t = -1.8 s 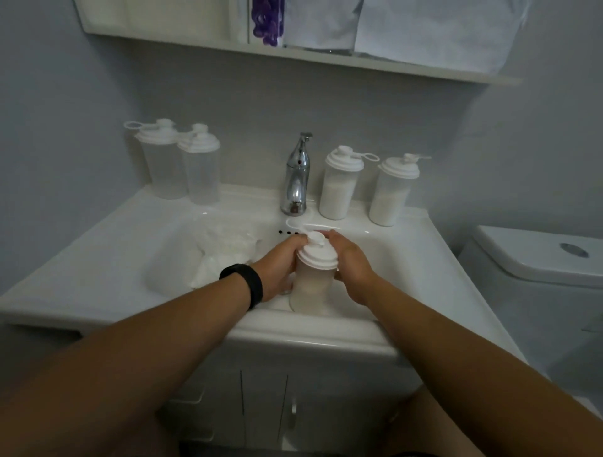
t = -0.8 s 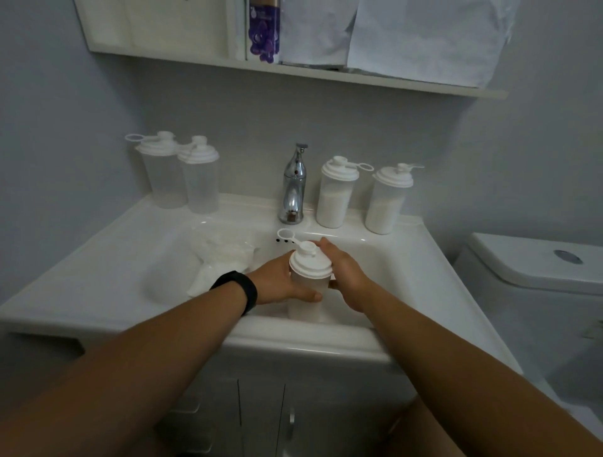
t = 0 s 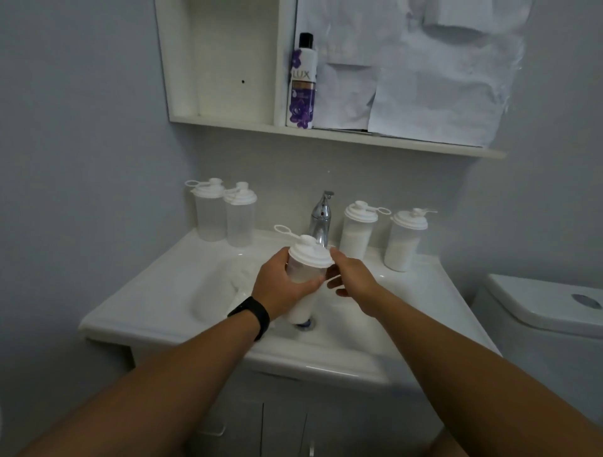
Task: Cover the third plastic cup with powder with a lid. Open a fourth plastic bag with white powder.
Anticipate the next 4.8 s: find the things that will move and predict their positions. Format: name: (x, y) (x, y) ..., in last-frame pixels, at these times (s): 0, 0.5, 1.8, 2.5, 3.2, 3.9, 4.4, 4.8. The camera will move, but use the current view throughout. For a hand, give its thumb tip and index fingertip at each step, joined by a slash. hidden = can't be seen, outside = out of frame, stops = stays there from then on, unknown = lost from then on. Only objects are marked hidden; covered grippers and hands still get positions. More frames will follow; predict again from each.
lidded plastic cup of powder: (304, 281) (273, 230) (291, 224) stops
clear plastic cup: (240, 222) (240, 222) (238, 216) (240, 219) (293, 278) (324, 288) stops
white cup lid with loop: (240, 195) (240, 195) (240, 193) (242, 193) (318, 267) (339, 271) (341, 264) (347, 261)
left hand: (323, 276)/(306, 255) (295, 226)/(269, 212) (250, 222)/(221, 213) (258, 223)/(231, 213) (296, 297)/(288, 264) (334, 311)/(325, 284) (336, 306)/(330, 276) (332, 308)/(330, 275)
right hand: (333, 248)/(321, 271) (290, 264)/(297, 247) (270, 268)/(270, 257) (288, 278)/(285, 269) (328, 263)/(326, 254) (322, 272)/(329, 264) (332, 257)/(332, 267) (340, 253)/(337, 266)

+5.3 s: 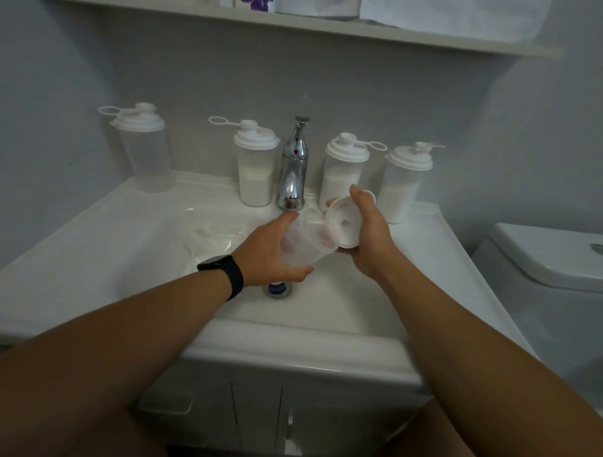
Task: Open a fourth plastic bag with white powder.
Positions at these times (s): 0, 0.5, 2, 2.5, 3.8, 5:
clear plastic cup: (303, 242) (306, 259) (311, 257) stops
white cup lid with loop: (345, 222) (388, 214) (412, 237) stops
zip bag of white powder: (209, 247) (209, 247) (213, 274) (242, 279) (257, 284) (266, 271)
left hand: (311, 270)/(308, 221) (314, 275)/(305, 234) (231, 249)/(230, 238) (251, 245)/(239, 250) (277, 265)/(267, 272) (269, 226)/(254, 239)
right hand: (345, 191)/(327, 208) (369, 219)/(394, 212) (319, 317)/(334, 313) (290, 315)/(287, 310) (272, 276)/(279, 287) (284, 245)/(278, 250)

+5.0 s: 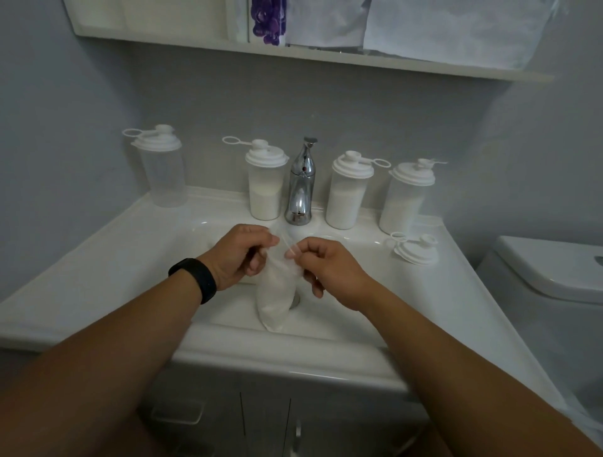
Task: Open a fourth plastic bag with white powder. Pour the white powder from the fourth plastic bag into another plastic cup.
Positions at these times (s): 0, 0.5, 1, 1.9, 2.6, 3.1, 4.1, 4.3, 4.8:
clear plastic cup: (320, 269) (320, 269) (320, 269) (320, 269) (320, 269) (320, 269) (307, 249) stops
zip bag of white powder: (277, 283) (294, 297) (305, 274) (273, 201) (321, 208) (399, 175) (378, 222) (376, 222) (372, 224)
left hand: (279, 239)/(265, 252) (258, 314)/(271, 312) (298, 316)/(313, 282) (293, 222)/(288, 208) (261, 197)/(263, 207) (323, 280)/(305, 241) (317, 266)/(322, 229) (321, 262)/(323, 226) (319, 268)/(325, 230)
right hand: (293, 257)/(288, 262) (297, 250)/(288, 254) (316, 223)/(306, 217) (299, 224)/(286, 214) (351, 202)/(334, 206) (426, 168)/(403, 174) (396, 208)/(389, 209) stops

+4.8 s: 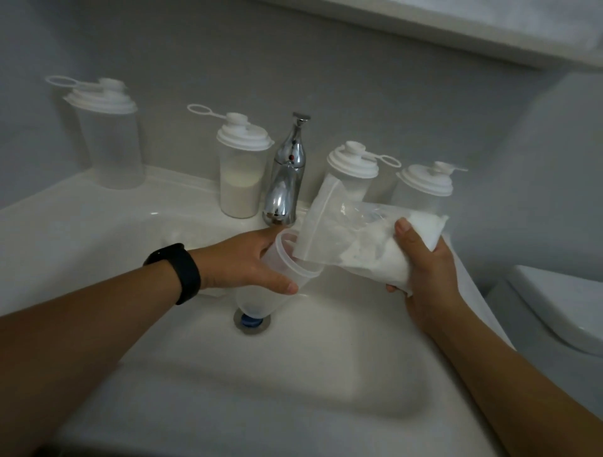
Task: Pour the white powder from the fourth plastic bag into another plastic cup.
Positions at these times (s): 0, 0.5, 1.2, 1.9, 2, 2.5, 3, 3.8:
left hand: (296, 290)/(310, 238) (296, 293)/(309, 241) (294, 296)/(310, 242) (294, 298)/(311, 244) (295, 298)/(311, 244) (296, 300)/(311, 245) (294, 299)/(311, 246) (295, 302)/(310, 251)

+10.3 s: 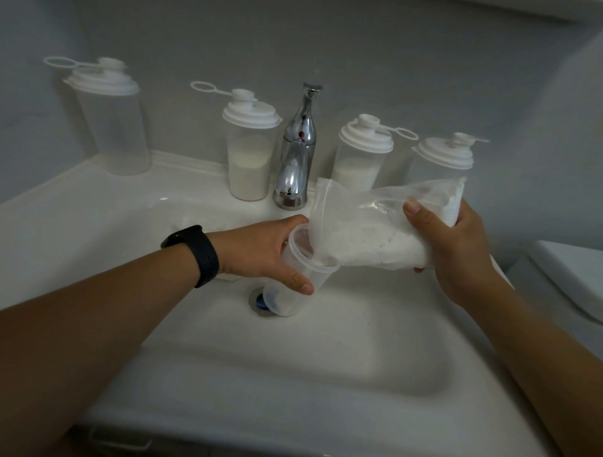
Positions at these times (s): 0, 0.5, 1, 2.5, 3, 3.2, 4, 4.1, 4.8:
right hand: (409, 200)/(407, 193) (412, 200)/(412, 192) (411, 199)/(410, 192) (412, 198)/(410, 190) (410, 198)/(412, 190) (411, 197)/(412, 190) (414, 192)/(417, 185) stops

